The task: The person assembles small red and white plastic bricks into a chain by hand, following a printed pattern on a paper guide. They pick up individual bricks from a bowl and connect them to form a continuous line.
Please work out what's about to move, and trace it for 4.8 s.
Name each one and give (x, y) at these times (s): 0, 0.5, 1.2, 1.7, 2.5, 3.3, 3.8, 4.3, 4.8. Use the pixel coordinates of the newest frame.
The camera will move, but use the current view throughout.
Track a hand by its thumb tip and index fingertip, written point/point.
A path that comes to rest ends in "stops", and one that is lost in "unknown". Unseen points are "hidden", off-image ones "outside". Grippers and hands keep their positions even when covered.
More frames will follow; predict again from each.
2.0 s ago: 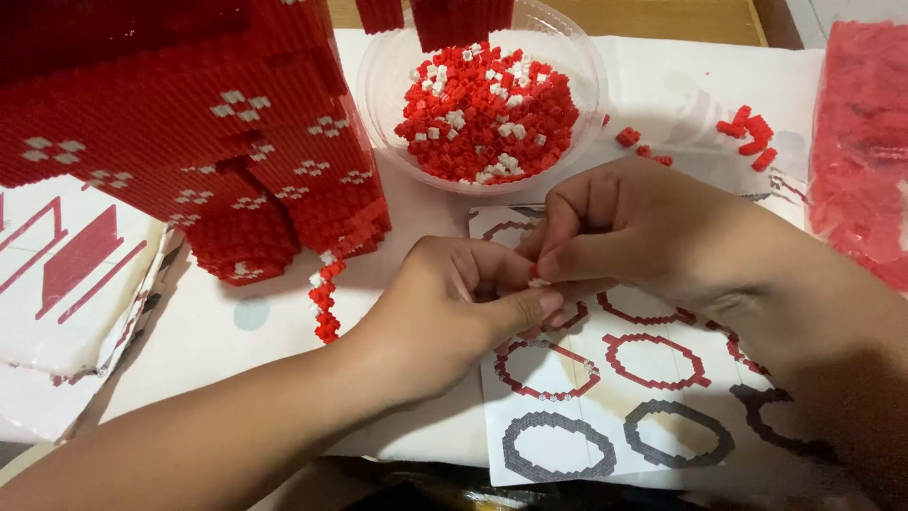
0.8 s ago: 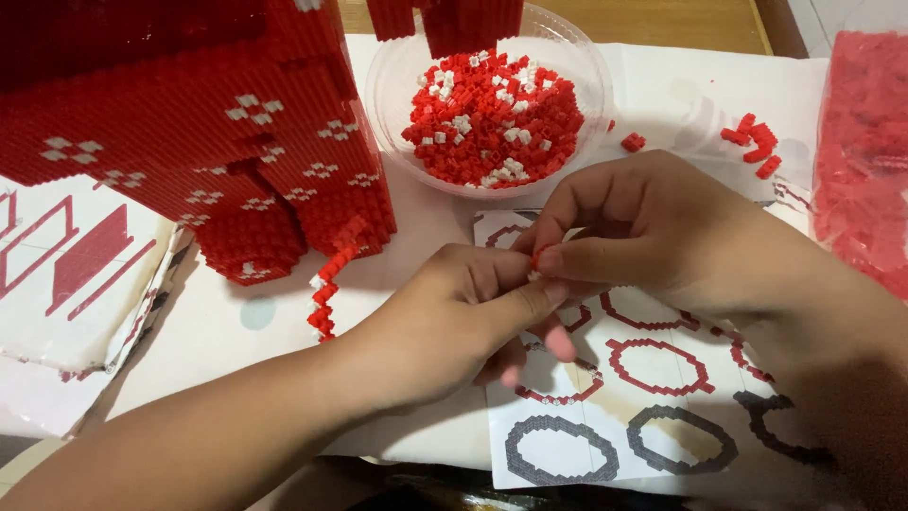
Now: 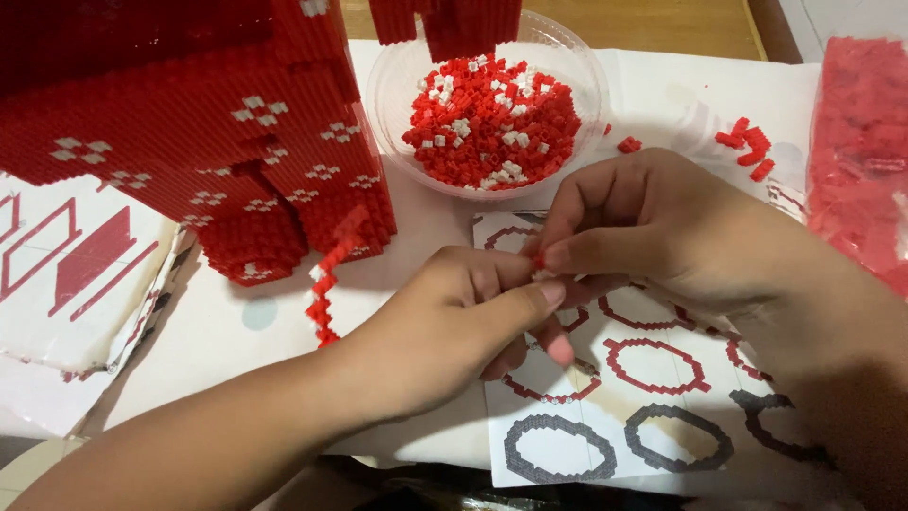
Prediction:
red and white brick chain: (321, 309) (318, 312) (310, 317) (375, 331) (591, 417) (606, 393) (618, 410) (621, 409) (622, 396)
small red brick: (538, 261) (526, 262) (529, 262) (638, 234) hidden hidden hidden hidden hidden
left hand: (559, 289)/(560, 345) (564, 284)/(592, 331) (563, 286)/(583, 341) (608, 369)/(605, 224) (613, 191)/(625, 243) (653, 200)/(651, 235) (656, 214)/(640, 267) (656, 207)/(646, 262) (664, 217)/(653, 275)
right hand: (544, 262)/(548, 263) (531, 261)/(519, 265) (533, 265)/(537, 263) (638, 246)/(646, 223) (659, 168)/(643, 235) (689, 166)/(652, 221) (695, 181)/(652, 228) (691, 170)/(648, 224) (698, 181)/(638, 220)

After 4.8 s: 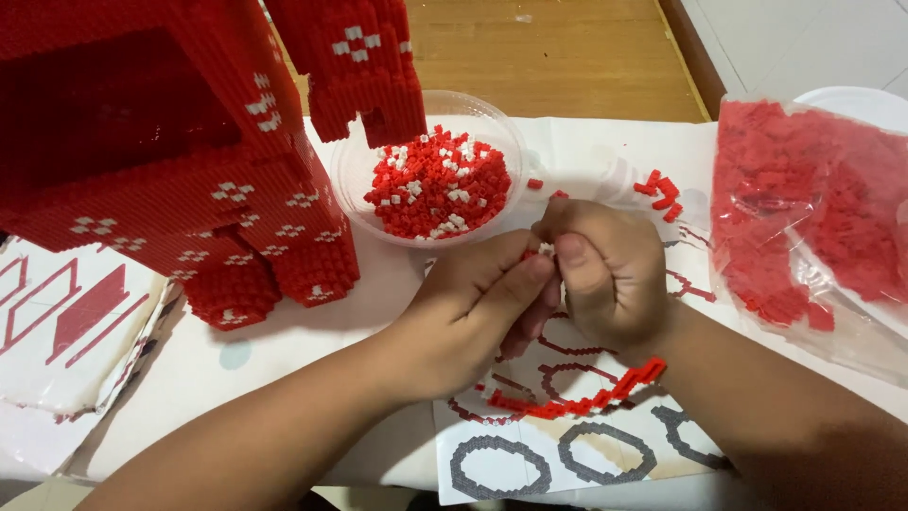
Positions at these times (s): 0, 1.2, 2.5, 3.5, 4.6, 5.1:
red and white brick chain: (522, 406) (524, 403) (509, 376) (471, 290) (476, 291) (520, 300)
small red brick: hidden hidden hidden (567, 253) (568, 245) (554, 226)
left hand: (541, 259)/(544, 304) (536, 258)/(535, 255) (531, 237)/(533, 203) (551, 277)/(536, 253) (551, 272)/(542, 251) (532, 251)/(523, 231)
right hand: (564, 231)/(537, 261) (569, 223)/(561, 265) (544, 215)/(552, 217) (568, 267)/(559, 238) (566, 250)/(561, 232) (553, 238)/(552, 208)

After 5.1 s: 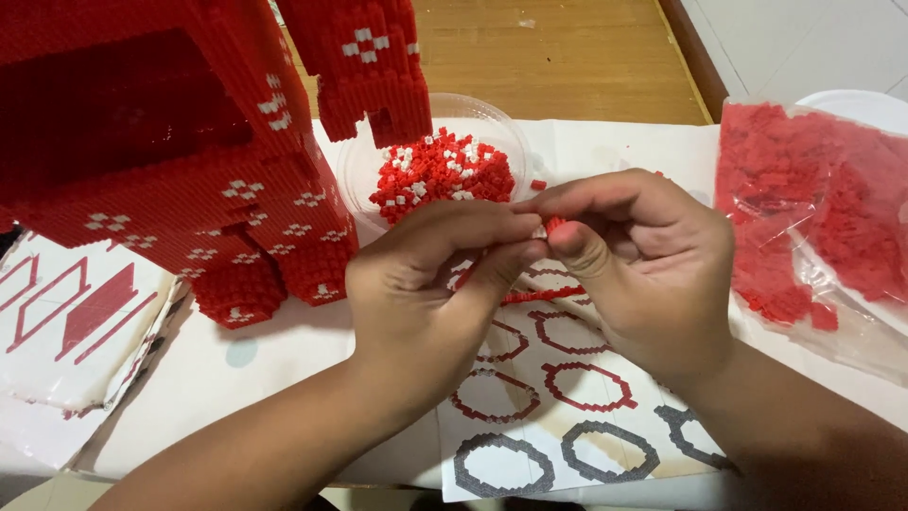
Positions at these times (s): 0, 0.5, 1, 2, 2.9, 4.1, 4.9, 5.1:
red and white brick chain: (522, 297) (484, 283) (471, 280) (534, 297) (513, 350) (507, 363) (494, 385) (492, 382)
small red brick: (555, 224) (554, 229) (556, 231) (562, 226) (558, 223) (546, 205) (539, 212) (538, 207)
left hand: (534, 248)/(524, 229) (541, 252)/(538, 232) (535, 242)/(535, 226) (543, 258)/(546, 232) (542, 253)/(541, 232) (535, 238)/(537, 219) (523, 229)/(529, 212) (525, 231)/(527, 206)
right hand: (554, 236)/(553, 207) (548, 236)/(554, 216) (555, 238)/(558, 219) (560, 231)/(568, 220) (565, 220)/(561, 213) (558, 217)/(552, 214) (534, 229)/(535, 215) (539, 218)/(537, 213)

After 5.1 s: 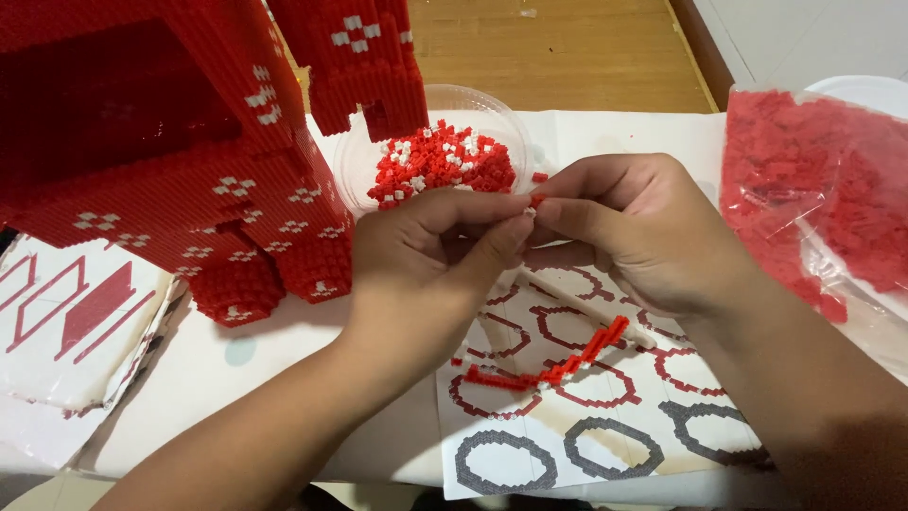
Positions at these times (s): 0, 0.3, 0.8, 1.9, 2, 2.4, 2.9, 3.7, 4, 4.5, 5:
red and white brick chain: (491, 379) (487, 369) (500, 396) (356, 464) (350, 467) (349, 461) (328, 441) (335, 426) stops
small red brick: (538, 200) (534, 195) (601, 170) hidden hidden hidden hidden (520, 231) stops
left hand: (524, 225)/(525, 199) (518, 213)/(521, 195) (509, 207)/(520, 191) (400, 168)/(533, 265) (395, 173)/(544, 283) (421, 182)/(574, 313) (455, 232)/(534, 335) (498, 351)/(448, 360) (500, 348)/(465, 385) (501, 343)/(474, 380) (499, 342)/(475, 372)
right hand: (538, 211)/(536, 206) (536, 211)/(533, 201) (598, 177)/(581, 176) (563, 237)/(586, 235) (576, 242)/(594, 246) (525, 309)/(498, 258) (488, 324)/(480, 310) (459, 180)/(458, 180) (420, 201)/(425, 193) (433, 179)/(431, 190) (425, 165)/(439, 148)

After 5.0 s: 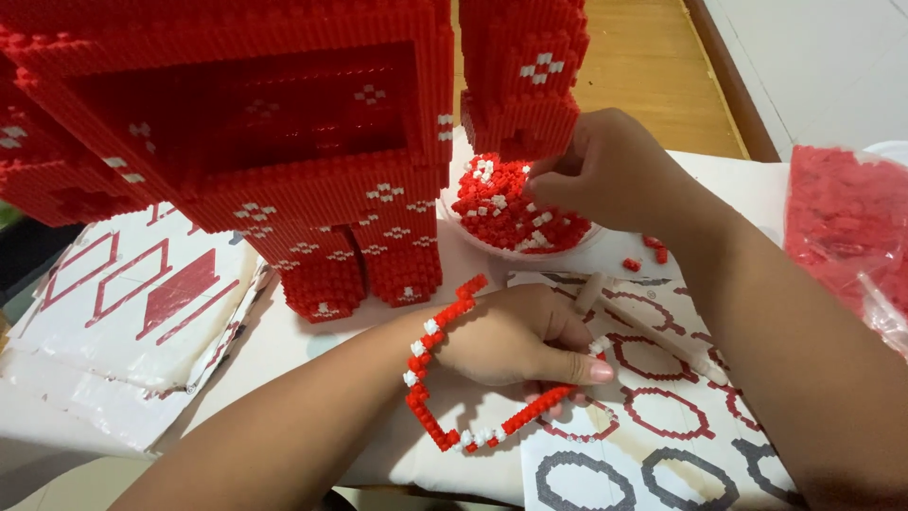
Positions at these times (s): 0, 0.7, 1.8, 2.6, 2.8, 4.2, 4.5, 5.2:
red and white brick chain: (440, 437) (435, 436) (433, 435) (428, 423) (424, 419) (421, 397) (425, 398) (406, 388)
left hand: (615, 372)/(578, 400) (612, 372)/(581, 398) (611, 376)/(580, 409) (593, 371)/(608, 386) (584, 370)/(584, 385) (574, 343)/(563, 370) (576, 343)/(579, 371) (568, 355)/(565, 389)
right hand: (523, 189)/(534, 174) (522, 186)/(523, 187) (541, 177)/(544, 199) (546, 179)/(536, 180) (581, 242)/(564, 221) (597, 311)/(585, 298) (596, 320)/(591, 308) (594, 331)/(595, 316)

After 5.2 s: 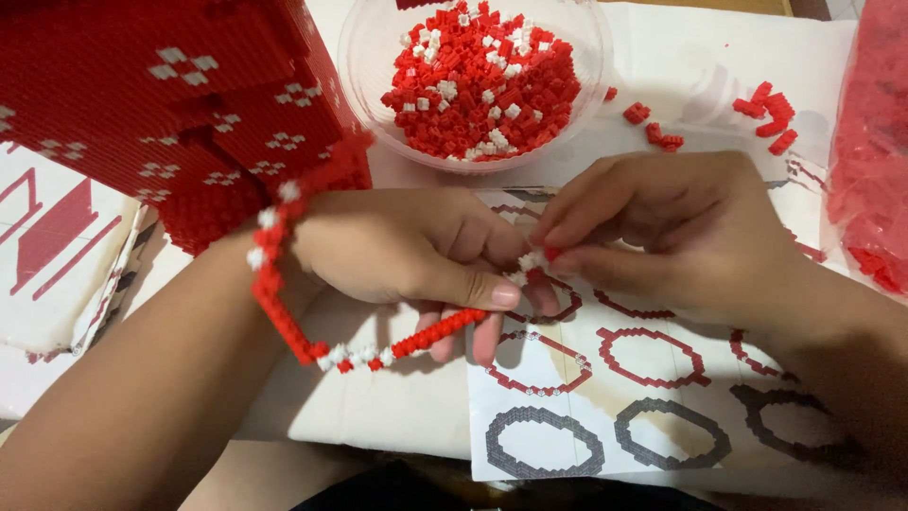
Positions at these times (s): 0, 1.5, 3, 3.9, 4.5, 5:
red and white brick chain: (305, 352) (370, 159) (455, 74) (441, 57) stops
small red brick: (552, 254) (636, 199) (595, 195) (582, 239) stops
left hand: (521, 303)/(524, 339) (564, 248)/(599, 183) (541, 185)/(553, 193) (528, 209)/(550, 203) (532, 215)/(553, 193) (534, 216)/(558, 196)
right hand: (560, 267)/(562, 247) (630, 204)/(687, 191) (584, 204)/(637, 210) (592, 258)/(582, 229) (588, 257)/(584, 233) (584, 253)/(585, 243)

